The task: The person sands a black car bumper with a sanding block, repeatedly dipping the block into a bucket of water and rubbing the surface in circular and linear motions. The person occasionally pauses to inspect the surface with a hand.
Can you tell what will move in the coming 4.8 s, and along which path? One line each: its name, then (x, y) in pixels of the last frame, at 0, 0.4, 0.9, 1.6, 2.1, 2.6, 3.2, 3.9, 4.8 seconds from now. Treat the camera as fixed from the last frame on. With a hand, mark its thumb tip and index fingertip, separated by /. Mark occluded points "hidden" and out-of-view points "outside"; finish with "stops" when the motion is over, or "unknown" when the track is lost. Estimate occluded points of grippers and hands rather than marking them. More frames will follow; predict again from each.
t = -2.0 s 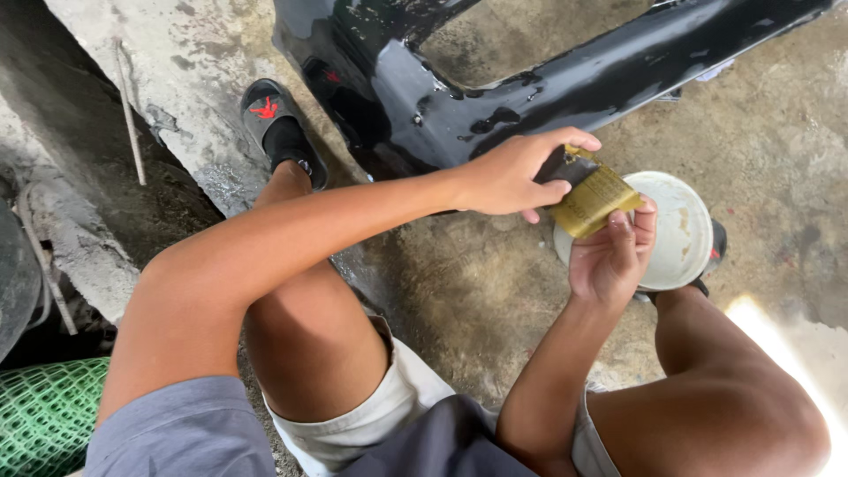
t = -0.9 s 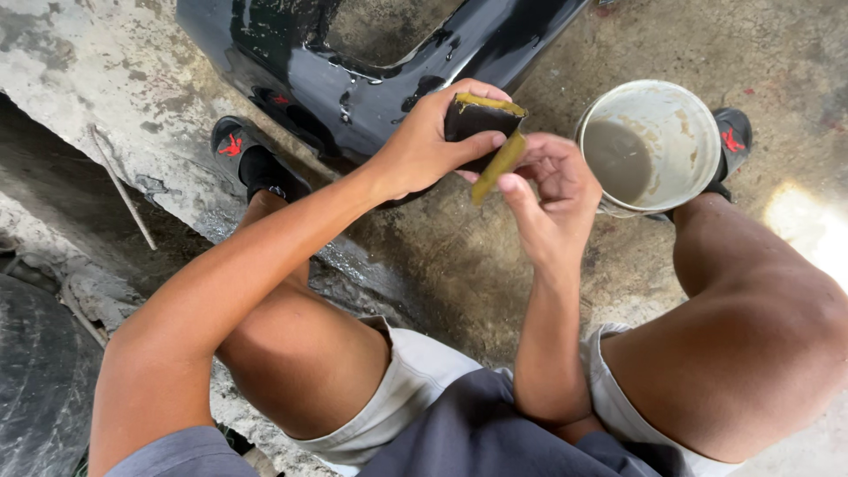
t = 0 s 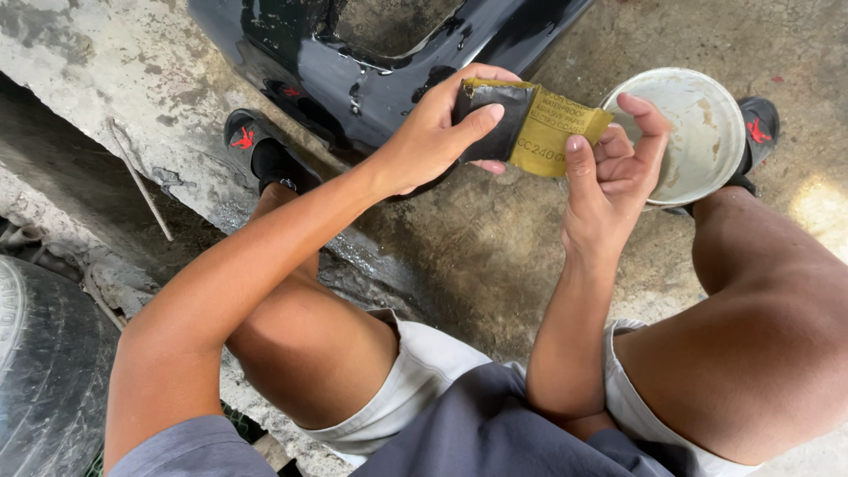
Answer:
black and yellow sandpaper sanding block: (530, 127) (531, 127) (531, 128) (526, 133) (509, 142) (509, 146) (509, 163) (511, 155) (507, 144)
left hand: (501, 114)/(519, 84) (497, 115)/(516, 86) (497, 106)/(515, 69) (498, 110)/(506, 104) (489, 111)/(497, 113) (474, 118)/(478, 130) (499, 152)/(506, 164) (516, 142)/(528, 99) (505, 198)/(523, 79)
right hand: (571, 136)/(621, 108) (579, 130)/(623, 108) (586, 130)/(610, 123) (568, 140)/(611, 107) (514, 150)/(525, 124) (509, 148)/(548, 115) (492, 140)/(555, 130) (503, 151)/(533, 99) (532, 146)/(534, 126)

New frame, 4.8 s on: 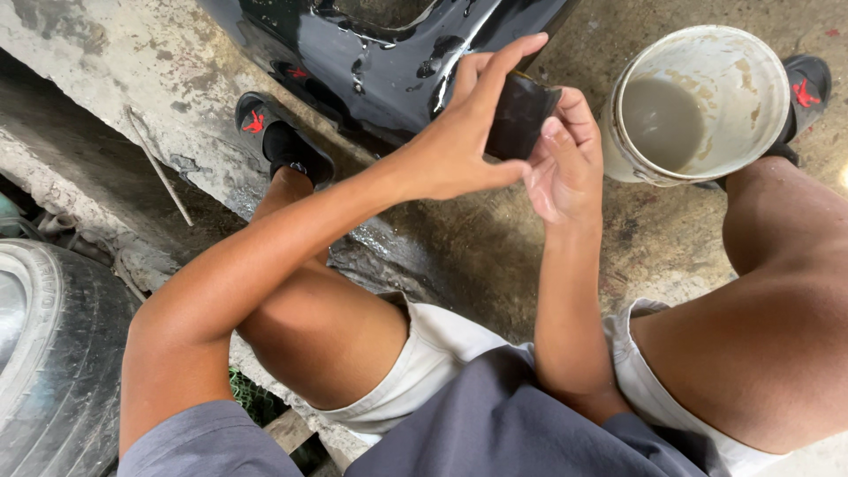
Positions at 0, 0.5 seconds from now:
left hand: (519, 176)/(537, 46) (516, 173)/(549, 66)
right hand: (548, 119)/(550, 97) (574, 117)/(562, 87)

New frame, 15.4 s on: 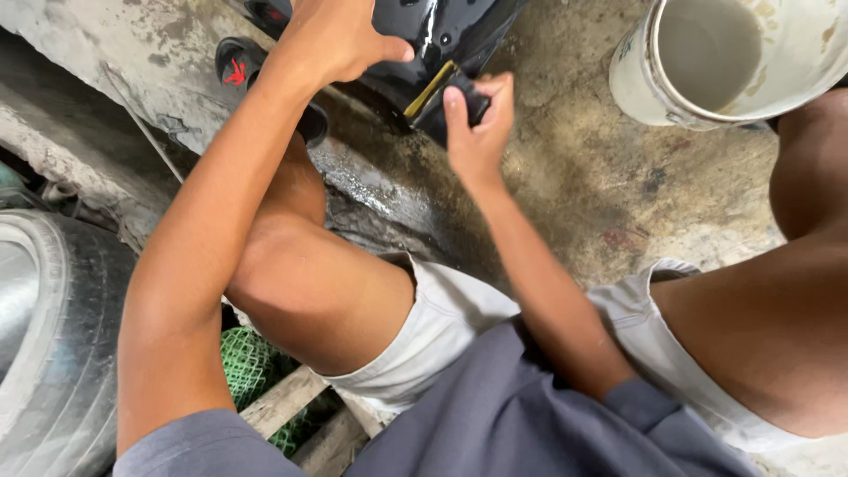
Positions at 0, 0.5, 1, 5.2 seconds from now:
black and yellow sandpaper sanding block: (444, 103) (500, 62) (447, 102) (511, 45)
right hand: (470, 70)/(490, 80) (511, 47)/(526, 57) (457, 87)/(477, 84) (511, 40)/(529, 30)

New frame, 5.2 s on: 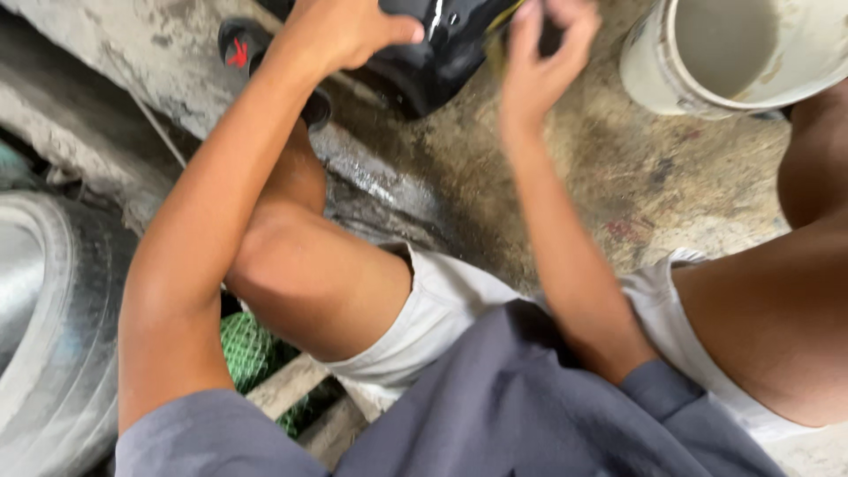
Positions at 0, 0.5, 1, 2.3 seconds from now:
black and yellow sandpaper sanding block: (519, 29) (457, 98) (465, 108) (739, 23)
left hand: (422, 33)/(379, 12) (414, 39)/outside (427, 28)/(383, 9) (438, 30)/(395, 51)
right hand: (520, 23)/(539, 14) (449, 68)/(477, 47) (433, 102)/(454, 82) outside

